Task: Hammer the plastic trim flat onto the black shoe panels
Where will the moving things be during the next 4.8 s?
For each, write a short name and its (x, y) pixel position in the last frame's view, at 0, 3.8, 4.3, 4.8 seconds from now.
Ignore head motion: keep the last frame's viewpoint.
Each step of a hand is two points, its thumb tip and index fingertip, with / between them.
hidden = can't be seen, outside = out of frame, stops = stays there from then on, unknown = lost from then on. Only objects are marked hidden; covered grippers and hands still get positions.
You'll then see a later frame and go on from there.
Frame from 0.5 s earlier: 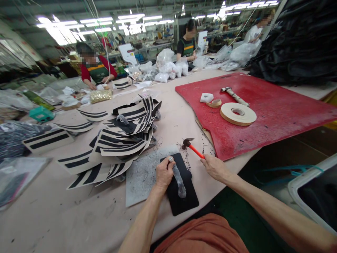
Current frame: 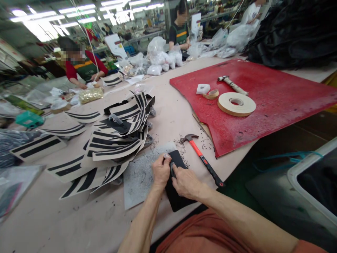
black panel with plastic-wrapped trim and striped beige back: (178, 182) hidden hidden (173, 156)
small punch tool wrapped in white tape: (165, 157) (145, 173) stops
left hand: (170, 158)/(172, 158) (149, 173)/(148, 172) stops

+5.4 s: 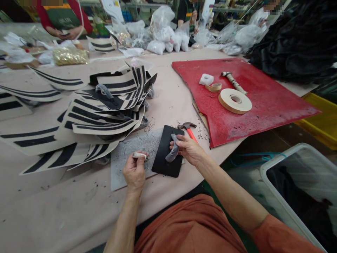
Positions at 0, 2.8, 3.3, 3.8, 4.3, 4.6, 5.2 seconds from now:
black panel with plastic-wrapped trim and striped beige back: (169, 151) (173, 170) (172, 162) (166, 164) (168, 161) stops
small punch tool wrapped in white tape: (140, 155) (133, 157) (138, 155) (158, 139) (157, 137) (159, 138) (161, 138)
left hand: (143, 155)/(141, 153) (135, 156)/(136, 155) (140, 155)/(139, 154) (160, 138)/(161, 137) (160, 138)/(160, 137) (161, 139)/(161, 137) (163, 139)/(165, 139)
right hand: (176, 142)/(177, 135) (160, 130)/(162, 127) (171, 150)/(172, 136) (162, 159)/(162, 153) (164, 156)/(165, 157) stops

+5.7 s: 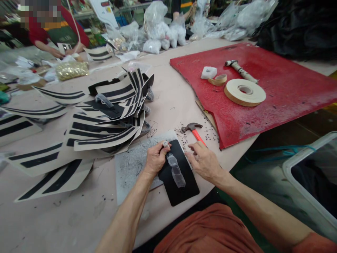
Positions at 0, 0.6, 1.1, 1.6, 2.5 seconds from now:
claw hammer with orange and black handle: (201, 141) (203, 146) (202, 147) (202, 142) (211, 126)
right hand: (188, 152)/(188, 148) (200, 149)/(200, 150) (198, 147)/(199, 151) (200, 140)/(202, 148) (209, 135)/(213, 141)

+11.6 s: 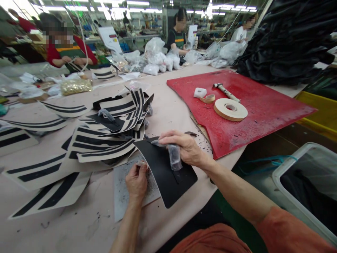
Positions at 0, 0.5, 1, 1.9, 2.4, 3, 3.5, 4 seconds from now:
claw hammer with orange and black handle: (194, 136) (194, 136) (194, 136) (200, 151) (198, 143) (191, 161) (191, 148) (194, 151)
black panel with plastic-wrapped trim and striped beige back: (167, 169) (170, 180) (172, 179) (175, 180) stops
small punch tool wrapped in white tape: (141, 164) (145, 163) (156, 154) (160, 154) (161, 154) (160, 160) (162, 155) (162, 155)
left hand: (145, 164)/(146, 166) (148, 162)/(148, 161) (158, 154)/(159, 153) (163, 155)/(164, 154) (164, 156)/(165, 155) stops
right hand: (168, 146)/(159, 144) (177, 180)/(165, 181) (177, 180)/(166, 179) (200, 160)/(200, 155) (194, 150)/(198, 155) (191, 160)/(196, 162) (192, 154)/(196, 156) (177, 162)/(178, 153)

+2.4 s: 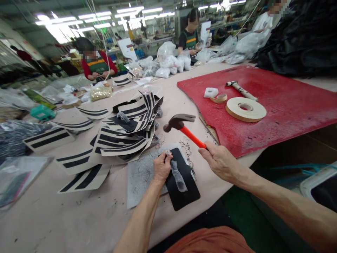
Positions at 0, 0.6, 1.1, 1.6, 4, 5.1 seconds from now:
claw hammer with orange and black handle: (200, 145) (194, 162) (196, 150) (202, 153) stops
small punch tool wrapped in white tape: (168, 154) (168, 159) (169, 155) (169, 155) (147, 167) (169, 159)
left hand: (170, 156)/(172, 155) (171, 156)/(172, 159) (171, 157)/(173, 157) (171, 157)/(172, 157) (148, 166)/(149, 165) (171, 159)/(171, 157)
right hand: (198, 151)/(202, 156) (195, 161)/(200, 163) (196, 155)/(201, 158) (183, 163)/(185, 153) unknown

